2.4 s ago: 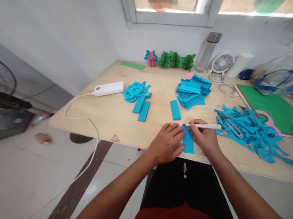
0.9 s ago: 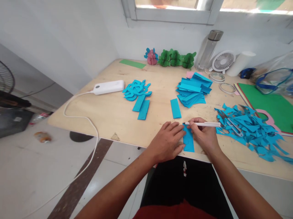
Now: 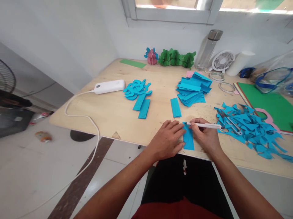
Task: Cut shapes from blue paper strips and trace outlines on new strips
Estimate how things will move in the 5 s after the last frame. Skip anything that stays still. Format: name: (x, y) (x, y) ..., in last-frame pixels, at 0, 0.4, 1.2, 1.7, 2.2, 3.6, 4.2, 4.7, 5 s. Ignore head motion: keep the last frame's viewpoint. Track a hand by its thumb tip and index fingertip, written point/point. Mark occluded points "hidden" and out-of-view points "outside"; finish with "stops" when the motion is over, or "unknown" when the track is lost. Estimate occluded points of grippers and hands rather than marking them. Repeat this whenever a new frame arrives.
white pen: (204, 125) (206, 127) (208, 132) (209, 133) (210, 135) (213, 141) (213, 142) (213, 135) (212, 132)
right hand: (192, 124)/(190, 125) (192, 125)/(191, 126) (194, 128)/(192, 129) (195, 129)/(193, 130) (195, 130)/(194, 132) (198, 135)/(196, 138) (197, 137)/(195, 139) (197, 134)/(196, 137) (196, 132)/(196, 135)

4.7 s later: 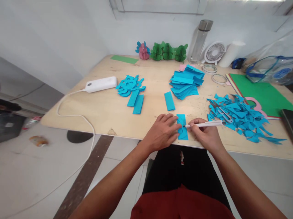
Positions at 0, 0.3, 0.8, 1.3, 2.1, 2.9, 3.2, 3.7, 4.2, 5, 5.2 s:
white pen: (204, 124) (204, 122) (204, 122) (206, 125) (208, 128) (201, 148) (201, 149) (206, 147) (202, 147) (202, 149) (201, 149)
right hand: (190, 124)/(189, 127) (189, 122)/(189, 126) (190, 123)/(189, 127) (191, 125)/(190, 128) (193, 126)/(192, 129) (189, 138)/(184, 130) (190, 139)/(184, 130) (193, 138)/(188, 130) (191, 138)/(185, 130) stops

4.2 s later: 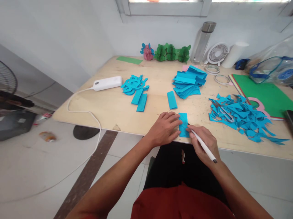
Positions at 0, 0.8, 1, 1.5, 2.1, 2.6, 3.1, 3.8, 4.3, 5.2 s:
white pen: (202, 144) (202, 145) (202, 146) (202, 145) (208, 141) (210, 133) (208, 125) stops
right hand: (191, 135)/(186, 127) (191, 135)/(187, 128) (191, 135)/(187, 128) (191, 135)/(187, 128) (194, 133)/(189, 127) (194, 128)/(192, 126) (192, 122)/(191, 125) stops

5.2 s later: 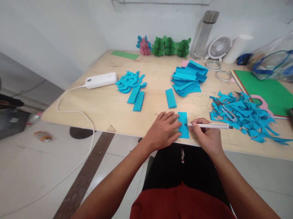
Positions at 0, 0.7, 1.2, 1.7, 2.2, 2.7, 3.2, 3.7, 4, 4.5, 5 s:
white pen: (209, 126) (208, 126) (209, 129) (210, 132) (212, 134) (217, 136) (208, 142) (206, 142) stops
right hand: (193, 124)/(191, 127) (192, 124)/(191, 127) (193, 126)/(191, 128) (194, 128)/(193, 130) (195, 130)/(193, 132) (198, 130)/(196, 132) (188, 138)/(187, 140) stops

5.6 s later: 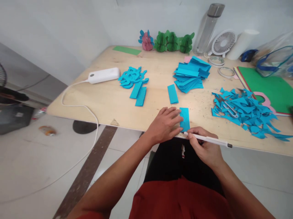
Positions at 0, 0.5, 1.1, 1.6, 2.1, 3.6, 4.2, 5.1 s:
white pen: (207, 139) (207, 139) (211, 138) (207, 139) (207, 138) (212, 137) (214, 136) (214, 136)
right hand: (190, 134)/(187, 137) (190, 134)/(188, 137) (192, 133)/(190, 135) (189, 133)/(186, 136) (189, 133)/(187, 136) (194, 132)/(192, 135) (196, 131)/(193, 133) (196, 131)/(194, 133)

